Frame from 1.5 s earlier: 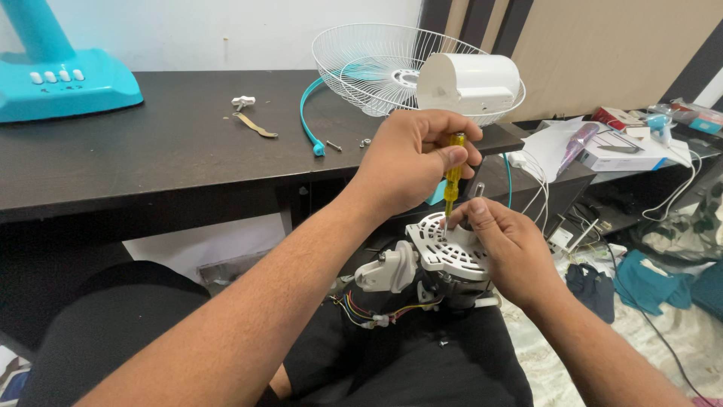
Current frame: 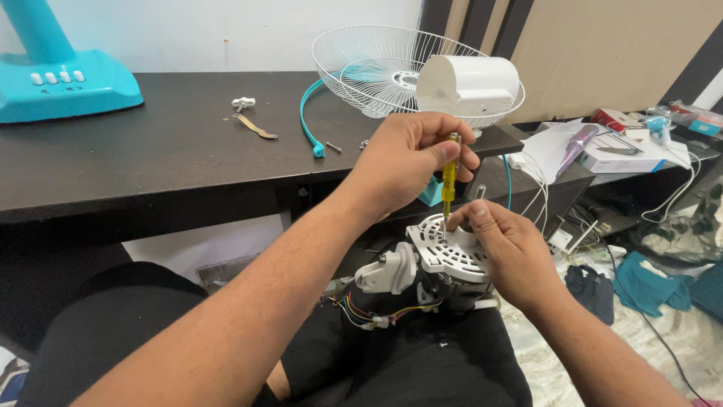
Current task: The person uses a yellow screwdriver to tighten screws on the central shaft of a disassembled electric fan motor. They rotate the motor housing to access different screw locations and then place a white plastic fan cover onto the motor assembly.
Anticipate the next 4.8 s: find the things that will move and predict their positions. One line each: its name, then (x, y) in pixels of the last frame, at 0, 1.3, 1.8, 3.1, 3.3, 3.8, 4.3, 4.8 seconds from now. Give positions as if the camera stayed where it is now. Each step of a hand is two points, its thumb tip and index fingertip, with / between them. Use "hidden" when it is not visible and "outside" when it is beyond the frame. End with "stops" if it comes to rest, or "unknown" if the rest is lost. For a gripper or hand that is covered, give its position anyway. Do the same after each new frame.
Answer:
left hand: (457, 145)/(473, 142) (462, 151)/(489, 138) (471, 151)/(476, 132) (473, 151)/(472, 132) (469, 149)/(471, 125) (461, 149)/(470, 135) (457, 150)/(478, 136) (475, 149)/(475, 138)

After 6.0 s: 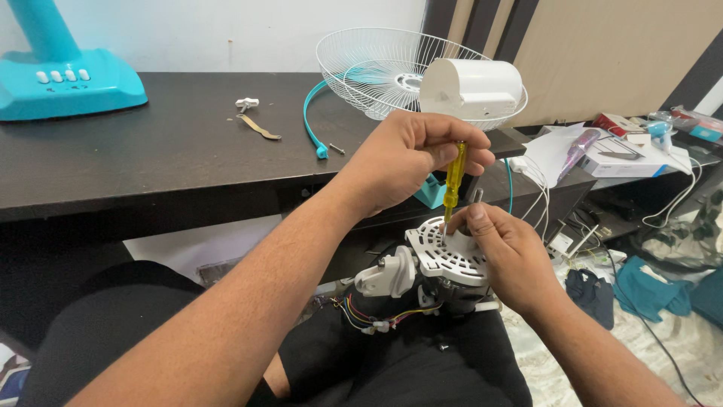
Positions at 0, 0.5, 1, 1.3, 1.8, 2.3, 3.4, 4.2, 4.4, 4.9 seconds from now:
left hand: (457, 149)/(487, 144) (480, 161)/(486, 138) (467, 158)/(474, 136) (461, 156)/(474, 136) (459, 155)/(477, 136) (449, 158)/(481, 144) (461, 137)/(465, 135) (455, 139)/(473, 134) (461, 140)/(482, 139) (479, 149)/(483, 141)

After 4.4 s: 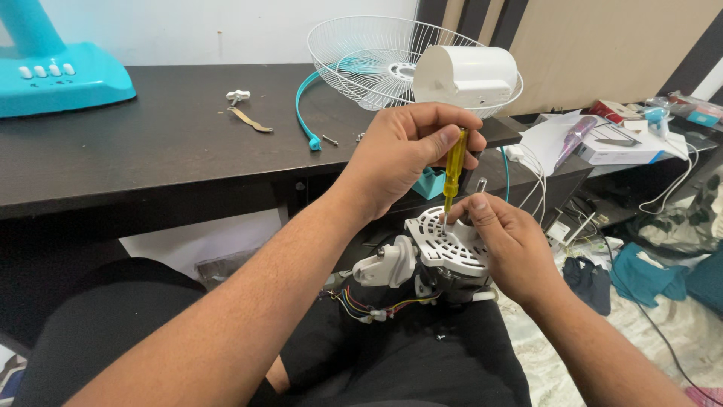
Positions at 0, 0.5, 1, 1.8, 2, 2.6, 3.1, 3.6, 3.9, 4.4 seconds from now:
yellow screwdriver: (453, 174) (455, 176) (455, 179) (483, 164) (490, 169) (533, 186) (532, 196) (542, 210) stops
fan motor assembly with white vented plate: (450, 257) (450, 257) (448, 259) (454, 261) (454, 261) (460, 264) (469, 278) stops
left hand: (458, 129)/(479, 128) (476, 138)/(480, 129) (475, 138)/(482, 131) (473, 181)/(484, 182) (478, 184)/(489, 182) (458, 232)/(469, 241) (464, 250)/(474, 252) (460, 257)/(475, 251) stops
right hand: (476, 198)/(452, 223) (475, 199)/(451, 223) (470, 201)/(449, 224) (501, 177)/(478, 178) (495, 162)/(474, 175) (529, 170)/(508, 168) (529, 177)/(555, 149) (526, 201)/(553, 181) stops

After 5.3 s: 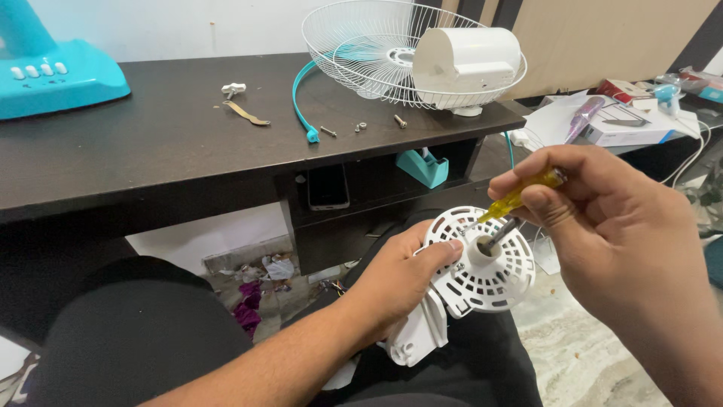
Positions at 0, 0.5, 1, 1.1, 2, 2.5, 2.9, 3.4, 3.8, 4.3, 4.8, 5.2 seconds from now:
yellow screwdriver: (516, 199) (516, 202) (534, 230) (554, 243) (558, 274) (555, 277) (563, 284) (543, 287) (545, 280) (605, 256) (591, 270) (587, 275)
fan motor assembly with white vented plate: (470, 269) (476, 274) (482, 286) (486, 290) (487, 300) (487, 301) (488, 306) (490, 307) (488, 303) (481, 302) (470, 289) (473, 290)
left hand: (457, 247)/(473, 238) (465, 255)/(479, 247) (479, 266)/(496, 248) (481, 273)/(497, 250) (487, 285)/(495, 265) (487, 285)/(495, 264) (490, 294)/(493, 266) (489, 297)/(493, 263) (486, 292)/(487, 265) (472, 284)/(482, 261) (459, 264)/(473, 250) (462, 266)/(477, 254)
right hand: (531, 190)/(522, 172) (526, 185)/(529, 173) (546, 245)/(550, 229) (547, 262)/(544, 236) (560, 289)/(554, 271) (552, 277)/(567, 289) (560, 291)/(566, 283) (556, 292)/(559, 290) (553, 271)/(554, 278) (580, 248)/(589, 249) (561, 275)/(571, 257) (553, 281)/(569, 271)

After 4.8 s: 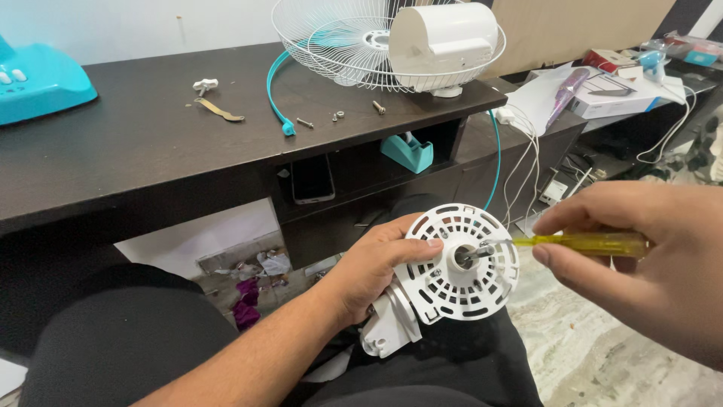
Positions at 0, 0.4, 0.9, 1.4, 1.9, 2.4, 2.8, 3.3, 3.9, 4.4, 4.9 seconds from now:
yellow screwdriver: (571, 242) (567, 247) (575, 264) (581, 275) (562, 281) (540, 284) (532, 284) (539, 297) (545, 300) (537, 248) (506, 293)
fan motor assembly with white vented plate: (452, 270) (455, 271) (463, 278) (468, 285) (469, 291) (463, 284) (462, 285) (467, 294) (467, 293) (453, 271) (414, 242)
left hand: (438, 246)/(454, 230) (441, 248)/(458, 234) (456, 257)/(461, 237) (465, 266)/(472, 242) (468, 279)/(476, 252) (467, 274)/(475, 247) (463, 279)/(469, 254) (473, 291)/(478, 259) (472, 295)/(477, 257) (444, 249)/(455, 227) (390, 212)/(409, 195)
right hand: (541, 249)/(551, 231) (533, 256)/(549, 245) (558, 268)/(569, 265) (555, 273)/(575, 277) (566, 268)/(579, 292) (557, 310)/(540, 273) (544, 305)/(537, 283) (555, 311)/(549, 309) (573, 304)/(554, 315) (558, 255)/(544, 270) (484, 298)/(493, 290)

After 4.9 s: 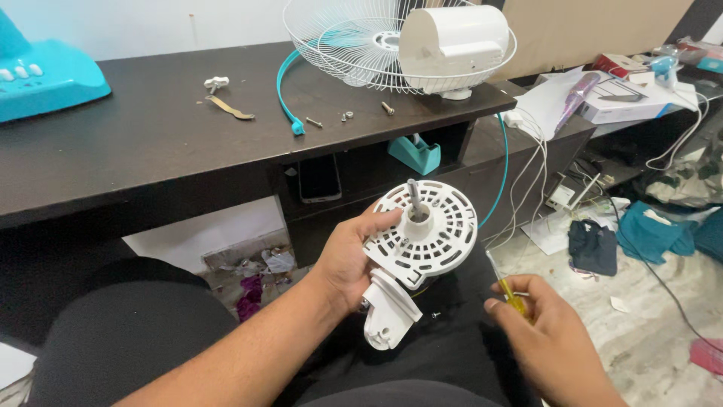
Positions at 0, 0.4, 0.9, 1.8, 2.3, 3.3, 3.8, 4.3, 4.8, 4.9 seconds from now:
yellow screwdriver: (511, 296) (458, 312) (453, 310) (493, 299) (524, 276) (543, 250) (396, 186) (382, 251) (379, 265) (378, 266)
fan motor assembly with white vented plate: (419, 243) (406, 239) (400, 235) (390, 247) (405, 267) (408, 295) (333, 296) (295, 322) (288, 319) (288, 319)
small silver screw: (435, 315) (435, 315) hidden hidden hidden hidden hidden hidden (340, 266) (339, 266)
left hand: (396, 213)/(415, 196) (382, 208)/(406, 207) (369, 203)/(389, 199) (363, 233)/(392, 237) (369, 228)/(403, 238) (407, 200)/(432, 260) (345, 223)/(357, 247) (310, 266)/(315, 285) (300, 261)/(309, 274) (297, 263)/(309, 276)
right hand: (489, 301)/(498, 293) (442, 329)/(444, 310) (436, 315)/(443, 306) (467, 294)/(472, 287) (498, 265)/(490, 277) (517, 232)/(503, 234) (372, 183)/(367, 193) (348, 257)/(347, 254) (345, 276)/(345, 269) (344, 279)/(344, 272)

